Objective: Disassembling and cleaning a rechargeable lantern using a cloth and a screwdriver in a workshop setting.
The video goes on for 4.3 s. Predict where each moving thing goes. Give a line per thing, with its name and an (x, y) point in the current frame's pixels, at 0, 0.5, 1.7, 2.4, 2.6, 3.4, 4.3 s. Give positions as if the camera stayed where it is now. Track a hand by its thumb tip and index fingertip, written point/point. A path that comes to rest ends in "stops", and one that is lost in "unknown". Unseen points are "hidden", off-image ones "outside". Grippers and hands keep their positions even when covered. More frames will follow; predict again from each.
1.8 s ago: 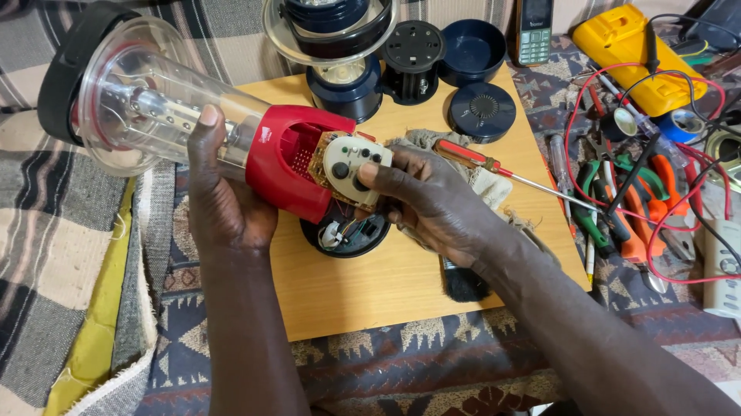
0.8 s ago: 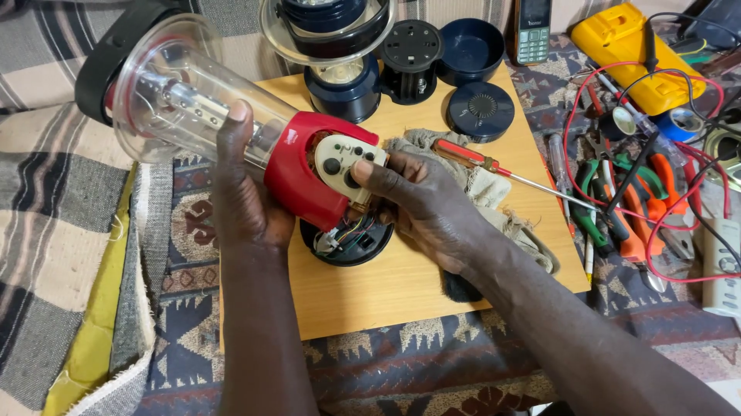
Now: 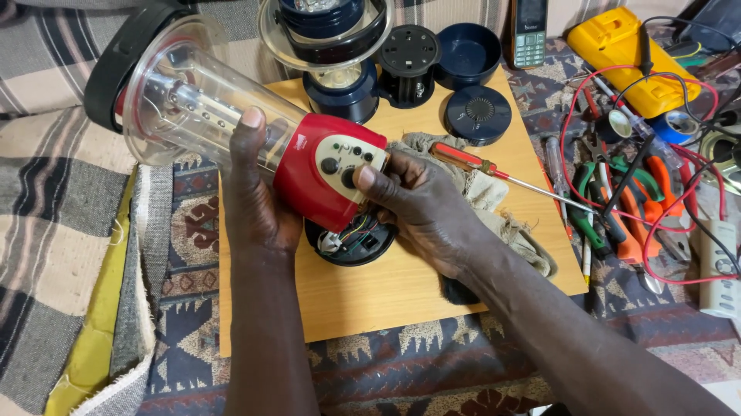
red lantern body with clear globe: (237, 122) (232, 109) (233, 74) (221, 72) (273, 69) (300, 80) (316, 78)
circuit board with white control panel: (346, 165) (345, 171) (366, 153) (344, 152) hidden hidden (397, 160)
beige cleaning cloth: (489, 208) (489, 208) (489, 208) (423, 218) (423, 162) (430, 167) (419, 194)
left hand: (255, 120)/(271, 109) (272, 119)/(242, 85) (348, 150)/(253, 86) (342, 138)/(203, 97) (379, 155)/(238, 95) (393, 162)/(267, 102) (410, 177)/(273, 95)
right hand: (361, 176)/(343, 165) (353, 185)/(344, 162) (375, 168)/(350, 157) (420, 147)/(431, 147) (432, 126)/(426, 116) (388, 147)/(384, 146) (413, 123)/(404, 128)

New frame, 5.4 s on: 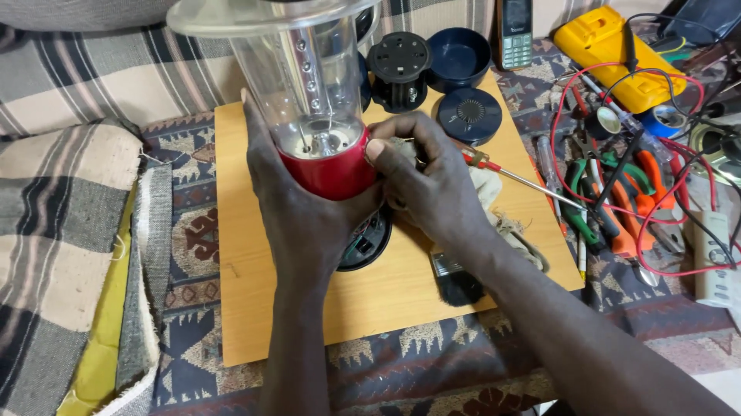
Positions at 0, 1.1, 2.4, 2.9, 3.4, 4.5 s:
red lantern body with clear globe: (307, 104) (247, 98) (213, 151) (206, 153) (217, 131) (251, 128)
beige cleaning cloth: (405, 156) (405, 206) (417, 223) (434, 215) (353, 166) (384, 165)
left hand: (392, 178)/(247, 105) (355, 168)/(268, 124) (235, 128)/(262, 133) (246, 125)/(262, 137) (292, 118)/(231, 132) (359, 131)/(246, 124)
right hand: (372, 151)/(376, 143) (397, 135)/(368, 122) (379, 180)/(397, 171) (435, 124)/(433, 128) (371, 171)/(372, 137) (374, 147)/(385, 196)

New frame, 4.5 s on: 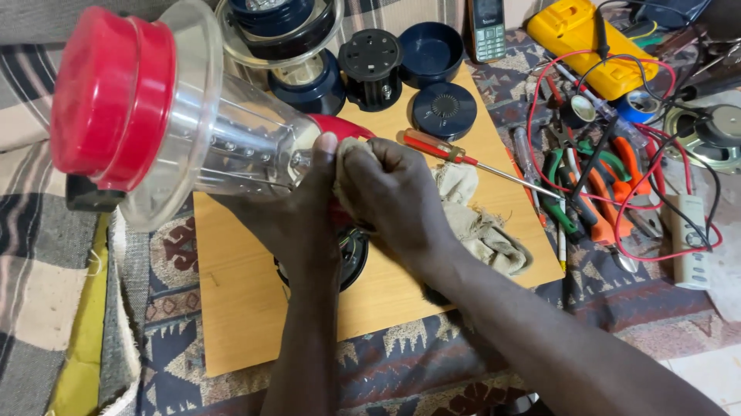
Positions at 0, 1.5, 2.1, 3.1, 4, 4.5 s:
red lantern body with clear globe: (214, 136) (203, 126) (213, 117) (168, 143) (200, 142) (208, 143)
circuit board with white control panel: hidden hidden hidden (354, 176) (368, 149) (374, 150)
beige cleaning cloth: (353, 168) (348, 164) (365, 158) (471, 202) (412, 223) (412, 223)
left hand: (326, 134)/(211, 132) (293, 138)/(177, 134) (304, 145)/(180, 153) (172, 147)/(189, 132) (204, 127)/(238, 134) (210, 116)/(216, 153)
right hand: (343, 149)/(356, 198) (346, 170)/(348, 157) (353, 160)/(342, 156) (356, 196)/(350, 167) (366, 179)/(360, 168) (355, 207)/(360, 198)

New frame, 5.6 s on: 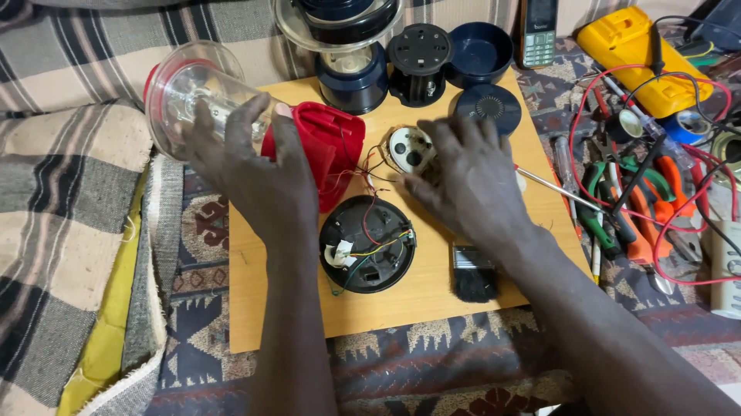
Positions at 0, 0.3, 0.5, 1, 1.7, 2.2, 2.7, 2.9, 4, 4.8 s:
circuit board with white control panel: (409, 150) (407, 147) (425, 119) (440, 116) (442, 116) (414, 119) (420, 126) (418, 129) (408, 128) (408, 126)
left hand: (278, 121)/(271, 103) (276, 117)/(274, 104) (256, 118)/(258, 104) (300, 120)/(298, 123) (415, 143)/(400, 118) (399, 137)/(388, 119) (429, 170)/(387, 106) (423, 162)/(384, 107) (415, 155)/(374, 106) (406, 169)/(375, 107)
right hand: (401, 182)/(420, 130) (400, 173)/(423, 133) (429, 143)/(437, 112) (487, 101)/(455, 120) (488, 89)/(455, 110) (425, 151)/(421, 102) (416, 170)/(421, 94) (417, 159)/(420, 99) (410, 151)/(415, 137) (407, 151)/(414, 136)

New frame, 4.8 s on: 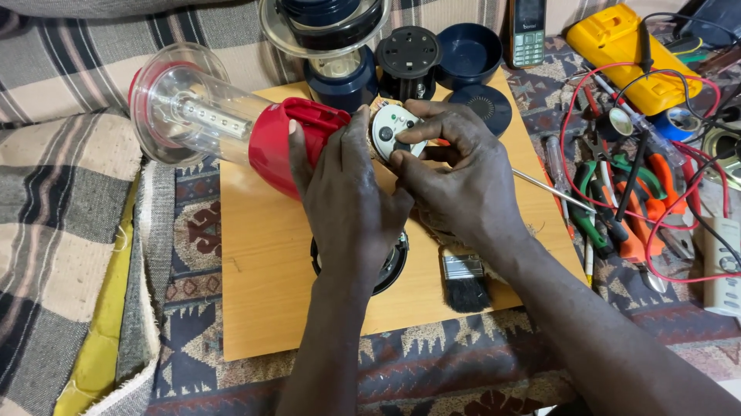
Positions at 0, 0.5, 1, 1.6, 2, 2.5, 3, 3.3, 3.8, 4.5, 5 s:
red lantern body with clear globe: (234, 125) (234, 125) (234, 125) (234, 125) (234, 125) (234, 125) (234, 125) (234, 125) (236, 130) (222, 140) (232, 134)
circuit board with white control panel: (395, 132) (393, 129) (394, 130) (402, 130) (413, 123) (426, 123) (421, 136) (424, 131) (426, 127) (418, 136) (417, 136)
left hand: (396, 174)/(362, 112) (398, 160)/(358, 108) (399, 154)/(360, 108) (378, 175)/(365, 110) (424, 174)/(363, 108) (394, 146)/(370, 115) (370, 139)/(370, 130) (361, 140)/(363, 129) (285, 140)/(251, 144) (196, 167)/(194, 128) (194, 164)/(222, 114)
right hand: (395, 156)/(401, 141) (396, 155)/(403, 135) (395, 155)/(405, 139) (386, 172)/(411, 100) (414, 141)/(416, 114) (465, 106)/(428, 132) (461, 103)/(421, 133) (471, 95)/(419, 138) (462, 95)/(424, 132) (454, 107)/(416, 143) (454, 107)/(414, 139)

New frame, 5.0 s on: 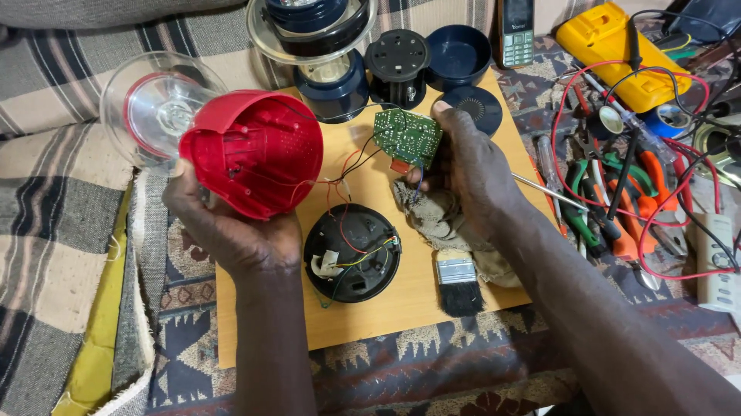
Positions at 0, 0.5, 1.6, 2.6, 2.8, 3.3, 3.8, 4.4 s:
red lantern body with clear globe: (222, 139) (248, 125) (270, 104) (272, 99) (273, 99) (272, 107) (255, 119) (244, 128)
circuit board with white control panel: (406, 136) (420, 129) (424, 140) (406, 149) (403, 155) (383, 148) stops
left hand: (184, 170)/(213, 119) (263, 135)/(232, 148) (264, 149)/(270, 143) (332, 176)/(308, 179) (328, 179)/(294, 175) (324, 188)/(292, 172) (277, 138)/(296, 135) (241, 178)/(269, 147)
right hand: (445, 107)/(406, 139) (438, 114)/(425, 128) (461, 110)/(430, 140) (417, 114)/(424, 156) (408, 135)/(422, 146) (353, 204)/(338, 172) (337, 223)/(329, 214) (334, 225)/(319, 214)

